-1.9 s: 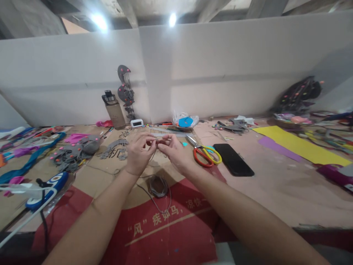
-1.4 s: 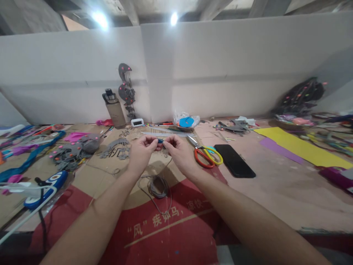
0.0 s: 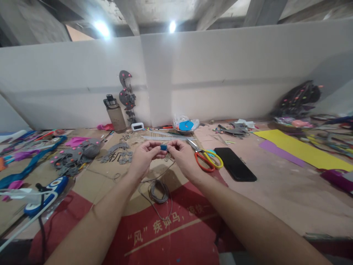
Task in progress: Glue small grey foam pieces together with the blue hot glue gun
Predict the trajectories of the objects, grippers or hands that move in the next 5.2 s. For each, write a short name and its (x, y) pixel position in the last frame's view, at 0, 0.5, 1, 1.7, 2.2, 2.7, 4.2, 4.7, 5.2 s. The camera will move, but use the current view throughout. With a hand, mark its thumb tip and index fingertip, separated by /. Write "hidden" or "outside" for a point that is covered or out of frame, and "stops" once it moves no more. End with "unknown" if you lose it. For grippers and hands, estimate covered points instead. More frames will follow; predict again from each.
small blue foam piece: (164, 147) (163, 150) (164, 151) (164, 153) (158, 150) (143, 143) (128, 139) (148, 143) (160, 147)
coiled grey cord: (158, 191) (158, 191) (158, 191) (160, 192) (159, 191) (160, 191) (159, 179) (160, 191) (162, 190)
left hand: (163, 147)/(161, 144) (164, 147)/(163, 149) (165, 150)/(164, 148) (166, 152)/(167, 150) (156, 150)/(157, 150) (143, 143)/(142, 143) (125, 137)/(127, 138) (146, 139)/(146, 138) (157, 145)/(157, 147)
right hand: (167, 145)/(168, 148) (166, 148)/(166, 150) (167, 149)/(167, 151) (168, 151)/(166, 152) (161, 155)/(161, 152) (163, 148)/(162, 150) unknown

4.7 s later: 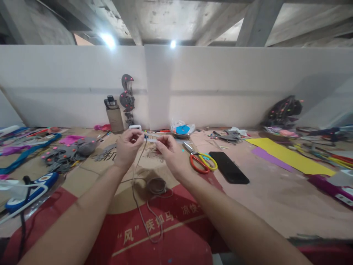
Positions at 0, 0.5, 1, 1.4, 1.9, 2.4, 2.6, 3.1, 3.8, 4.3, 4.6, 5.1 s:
blue hot glue gun: (173, 151) (173, 151) (173, 151) (173, 151) (173, 151) (173, 151) (173, 151) (173, 151) (170, 152) (175, 131) (171, 131) (165, 137)
small blue foam piece: (145, 139) (157, 144) (163, 149) (160, 148) (152, 141) (152, 143) (151, 141) (149, 139) (146, 137) stops
coiled grey cord: (154, 187) (157, 187) (158, 185) (158, 186) (156, 187) (151, 203) (151, 202) (152, 207) (155, 187) stops
left hand: (144, 135)/(144, 135) (154, 142)/(154, 144) (164, 146)/(163, 147) (160, 145)/(158, 146) (150, 142)/(151, 142) (151, 143)/(151, 143) (150, 141)/(149, 140) unknown
right hand: (157, 141)/(158, 142) (161, 147)/(162, 145) (166, 143)/(164, 143) (164, 146)/(162, 146) (153, 159)/(148, 155) (145, 171)/(140, 163) (143, 173)/(138, 164) (138, 185)/(131, 175) (170, 157)/(172, 155) (175, 147)/(173, 137) (169, 146)/(167, 137) (163, 148)/(161, 139)

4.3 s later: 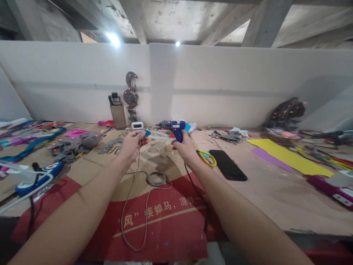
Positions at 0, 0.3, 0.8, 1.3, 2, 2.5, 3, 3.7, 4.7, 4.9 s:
blue hot glue gun: (176, 128) (172, 127) (166, 132) stops
right hand: (175, 143)/(174, 133) (169, 141)/(167, 133) (163, 142)/(162, 135) stops

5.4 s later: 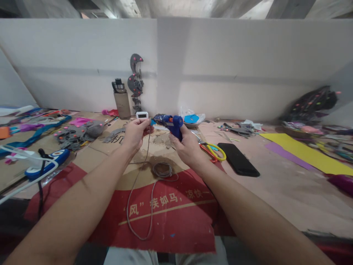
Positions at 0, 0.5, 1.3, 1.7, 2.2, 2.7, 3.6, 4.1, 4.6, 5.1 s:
blue hot glue gun: (173, 123) (174, 123) (174, 122) (176, 122) (178, 138) (175, 138) stops
small blue foam piece: (153, 122) (152, 121) (151, 121) (150, 119) (160, 126) (166, 128) (166, 129) (167, 130) (169, 131) (168, 134)
left hand: (152, 119)/(150, 122) (151, 119)/(148, 121) (150, 118)/(148, 121) (148, 117)/(146, 120) (161, 127)/(160, 126) (162, 129)/(165, 127) (165, 126)/(164, 128) (167, 127)/(165, 129) (169, 129)/(169, 129) (169, 130)/(167, 132)
right hand: (170, 134)/(169, 122) (171, 134)/(169, 124) (171, 134)/(169, 123) (173, 133)/(173, 125) (175, 134)/(181, 134) (168, 131)/(170, 131) (171, 129)/(172, 130) (171, 128)/(169, 129) (174, 130)/(172, 131) (172, 132)/(171, 133)

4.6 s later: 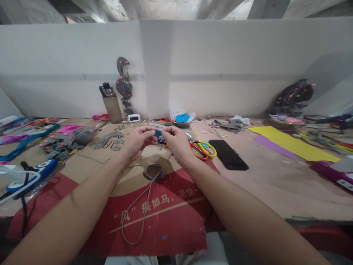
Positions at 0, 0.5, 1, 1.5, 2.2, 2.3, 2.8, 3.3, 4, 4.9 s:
blue hot glue gun: (162, 141) (162, 141) (162, 141) (162, 141) (162, 141) (162, 141) (162, 141) (167, 143) (167, 125) (164, 128)
small blue foam piece: (158, 133) (157, 136) (158, 136) (158, 140) (147, 131) (140, 128) (114, 121) (130, 120) (140, 124) (142, 125)
coiled grey cord: (153, 173) (153, 173) (154, 173) (153, 174) (153, 173) (154, 173) (113, 167) (152, 174) stops
left hand: (158, 131)/(158, 131) (158, 132)/(157, 134) (156, 130)/(159, 133) (160, 138)/(161, 139) (148, 130)/(147, 131) (140, 128)/(139, 129) (113, 118)/(111, 121) (128, 118)/(128, 119) (139, 122)/(138, 124) (140, 123)/(140, 125)
right hand: (163, 132)/(162, 133) (161, 134)/(160, 135) (163, 134)/(162, 136) (161, 137)/(161, 140) (157, 134)/(156, 138) (156, 134)/(156, 139) (101, 173)/(103, 180) (169, 148)/(172, 147) (165, 138)/(162, 131) (162, 140)/(160, 130)

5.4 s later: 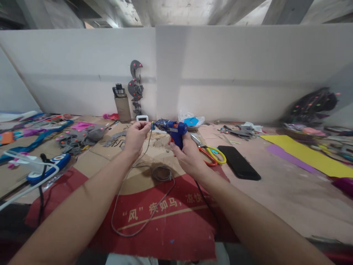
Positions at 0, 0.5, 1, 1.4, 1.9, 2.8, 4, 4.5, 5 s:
blue hot glue gun: (175, 130) (176, 129) (176, 140) (169, 143) (169, 143) (169, 143) (169, 143) (169, 143) (184, 135)
small blue foam piece: (153, 127) (152, 126) (153, 126) (159, 129) (161, 131) (167, 134) (142, 126) (141, 120) (148, 123)
left hand: (152, 123)/(151, 125) (152, 123)/(150, 125) (152, 123)/(152, 125) (157, 129)/(157, 129) (160, 129)/(159, 131) (164, 130)/(168, 129) (141, 123)/(141, 125) (139, 118)/(137, 119) (147, 121)/(145, 123)
right hand: (172, 142)/(171, 131) (172, 141)/(171, 133) (178, 148)/(179, 147) (162, 130)/(167, 126) (165, 130)/(165, 129) (171, 131)/(169, 134) (161, 133)/(158, 139) (175, 132)/(173, 138) (179, 142)/(179, 139)

